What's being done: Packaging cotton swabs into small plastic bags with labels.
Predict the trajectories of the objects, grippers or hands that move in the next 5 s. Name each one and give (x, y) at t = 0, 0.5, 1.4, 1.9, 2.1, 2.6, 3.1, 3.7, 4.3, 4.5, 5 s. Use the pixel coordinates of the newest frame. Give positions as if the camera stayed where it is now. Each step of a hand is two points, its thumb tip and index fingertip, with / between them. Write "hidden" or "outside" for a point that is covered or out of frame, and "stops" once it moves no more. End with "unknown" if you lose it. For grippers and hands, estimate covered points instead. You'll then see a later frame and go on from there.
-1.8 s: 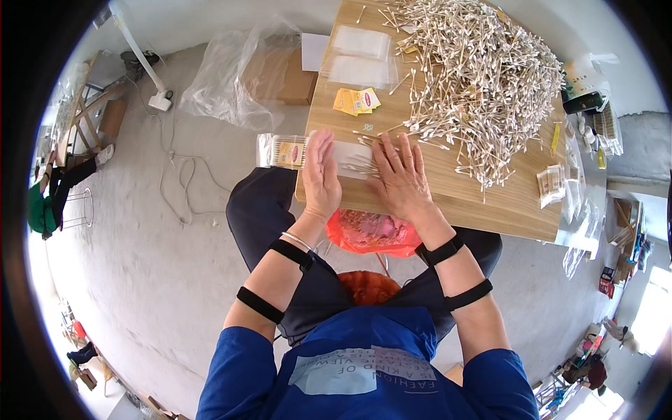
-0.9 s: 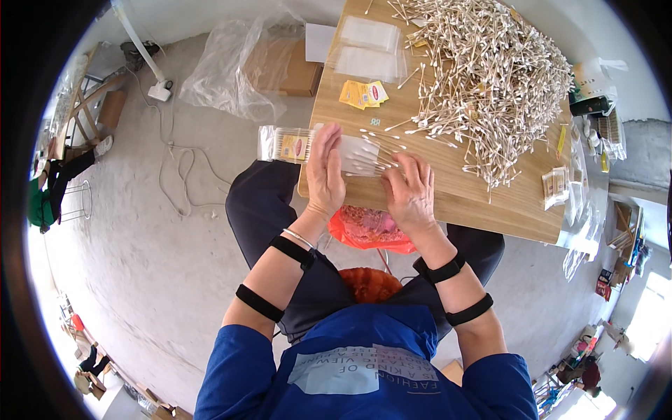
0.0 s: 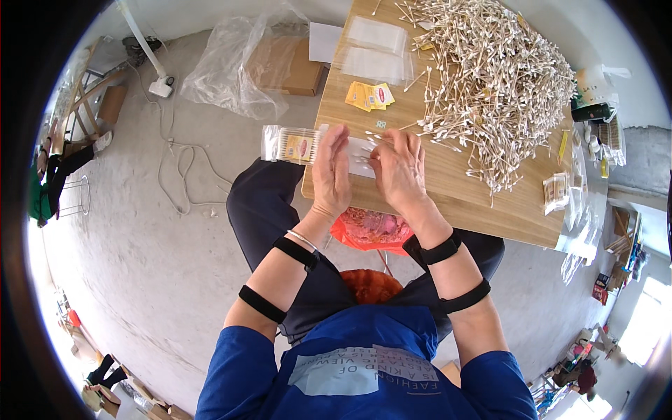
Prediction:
single cotton swab: hidden (386, 154) (412, 181) (432, 202) (436, 209) (439, 209) (437, 208) (440, 205) (444, 205) (445, 204) (453, 202)
left hand: (342, 153)/(340, 127) (355, 156)/(349, 132) (428, 190)/(427, 178) (426, 190)/(437, 199) (441, 203)/(442, 198) (439, 202)/(443, 201) (437, 201)/(440, 204) (436, 198)/(437, 194) (438, 199)/(440, 202) stops
right hand: (377, 164)/(377, 157) (390, 154)/(395, 153) (416, 206)/(421, 197) (424, 220)/(423, 213) (428, 225)/(428, 216) (429, 225)/(430, 221) (427, 223)/(423, 220) (441, 216)/(433, 213) (446, 215)/(425, 219) (453, 217)/(432, 217) (464, 213)/(434, 222)

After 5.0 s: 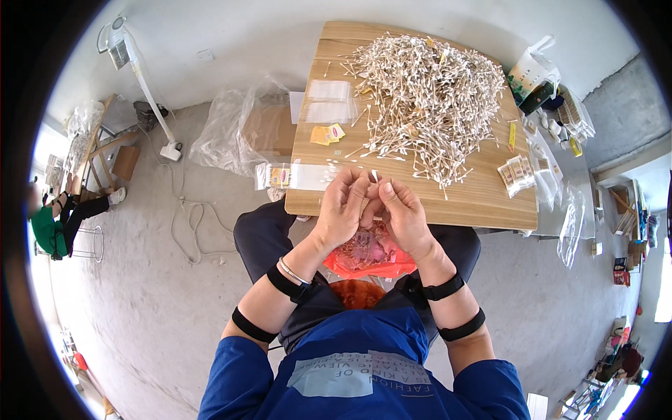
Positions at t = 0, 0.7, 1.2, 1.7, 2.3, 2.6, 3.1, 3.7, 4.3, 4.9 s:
single cotton swab: (376, 176) (364, 219) hidden hidden hidden hidden hidden hidden hidden hidden
left hand: (362, 175)/(372, 180) (357, 210)/(357, 213) (335, 200)/(324, 167) (346, 196)/(333, 158) (345, 198)/(342, 173) (346, 197)/(342, 174) (344, 197)/(342, 171) (345, 196)/(343, 173) (345, 196)/(341, 170) (340, 192)/(325, 158)
right hand: (385, 181)/(367, 195) (367, 221)/(368, 223) (366, 208)/(368, 196) (364, 181)/(362, 165) (366, 163)/(363, 151) (361, 160)/(361, 156) (383, 172)/(384, 164) (377, 174)/(378, 170) (373, 170)/(374, 166) (369, 180)/(362, 164)

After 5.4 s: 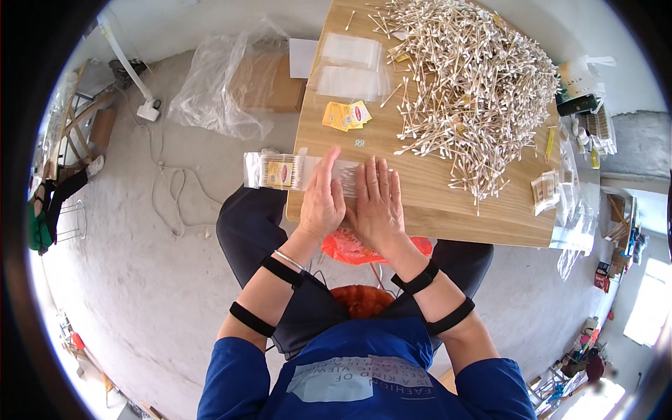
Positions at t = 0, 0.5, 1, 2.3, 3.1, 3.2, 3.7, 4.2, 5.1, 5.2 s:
left hand: (335, 180)/(334, 148) (333, 170)/(330, 145) (326, 176)/(333, 147) (325, 171)/(337, 144) (317, 171)/(333, 143) (319, 170)/(334, 142) (313, 168)/(330, 141) (307, 167)/(320, 144) (355, 211)/(354, 188) (354, 211)/(354, 189)
right hand: (343, 208)/(364, 167) (361, 191)/(376, 158) (383, 175)/(379, 152) (357, 178)/(373, 144) (336, 208)/(356, 168) (337, 207)/(355, 167) (364, 176)/(380, 141) (364, 168)/(372, 136) (364, 189)/(364, 186) (371, 185)/(370, 181)

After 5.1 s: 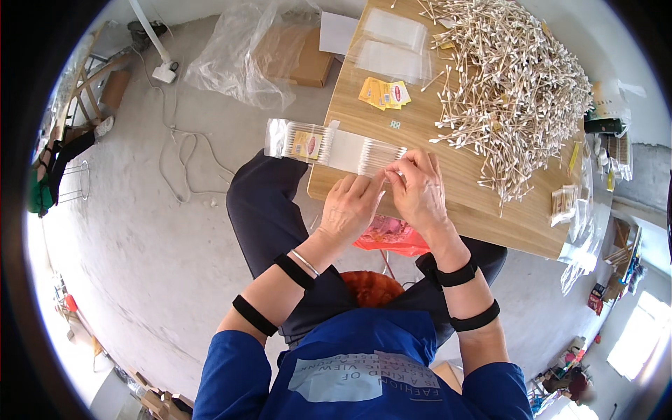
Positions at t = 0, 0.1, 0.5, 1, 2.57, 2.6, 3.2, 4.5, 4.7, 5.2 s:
single cotton swab: hidden hidden hidden (384, 172) (411, 170) (415, 172) (388, 231) hidden hidden hidden
left hand: (379, 195)/(383, 170) (379, 194)/(383, 171) (378, 192)/(382, 174) (376, 190)/(383, 175) (415, 178)/(417, 169) (417, 182)/(419, 173) (380, 223)/(375, 213) (354, 139)/(365, 118) (353, 140)/(364, 121) (351, 141)/(361, 122)
right hand: (393, 173)/(394, 170) (400, 169)/(400, 165) (414, 211)/(413, 200) (389, 170)/(389, 168) (415, 195)/(411, 196) (416, 198)/(412, 198) (398, 240)/(396, 233) (402, 154)/(406, 127) (398, 153)/(405, 129) (449, 136)/(448, 131)

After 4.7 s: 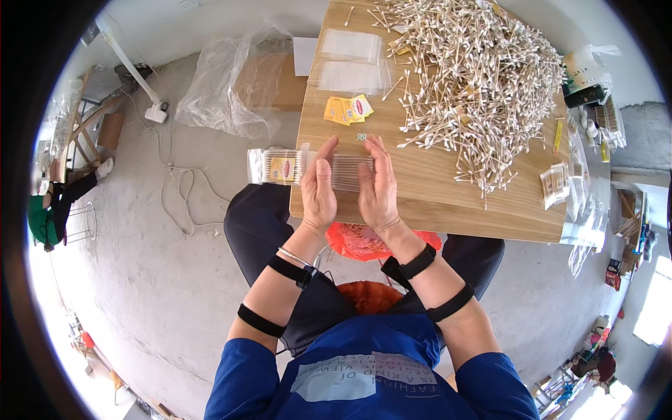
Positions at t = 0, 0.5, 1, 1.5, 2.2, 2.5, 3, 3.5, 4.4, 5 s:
single cotton swab: hidden (410, 136) (355, 146) (351, 154) hidden hidden hidden hidden hidden hidden
left hand: (320, 159)/(331, 139) (319, 160)/(329, 141) (320, 161)/(327, 140) (317, 161)/(325, 138) (318, 161)/(329, 139) (319, 162)/(329, 139) (322, 163)/(330, 141) (351, 208)/(347, 184) (356, 206)/(347, 178) (361, 201)/(346, 172)
right hand: (366, 164)/(369, 140) (419, 138)/(417, 134) (360, 151)/(360, 144) (368, 162)/(360, 148) (385, 159)/(397, 134) (381, 163)/(397, 134) (342, 203)/(362, 156) (352, 199)/(361, 154) (355, 196)/(361, 154) unknown

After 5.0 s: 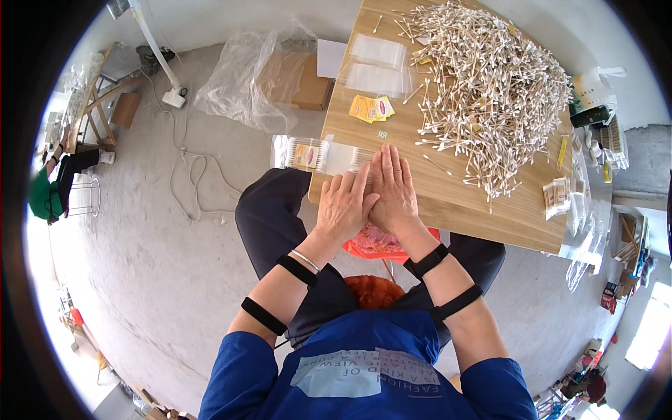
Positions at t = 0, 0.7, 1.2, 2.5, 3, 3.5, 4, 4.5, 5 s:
bunch of cotton swabs: (362, 160) (362, 157) (361, 155) (364, 166) (362, 166) (357, 164) (352, 162) (350, 164) (341, 160)
single cotton swab: hidden hidden hidden (369, 149) (375, 128) stops
left hand: (376, 195)/(365, 166) (376, 187)/(367, 160) (365, 181)/(366, 154) (362, 148)/(360, 144) (350, 157)/(354, 138) (341, 144)/(355, 131) (337, 147)/(349, 131) (336, 148)/(349, 135) (293, 138)/(292, 125)

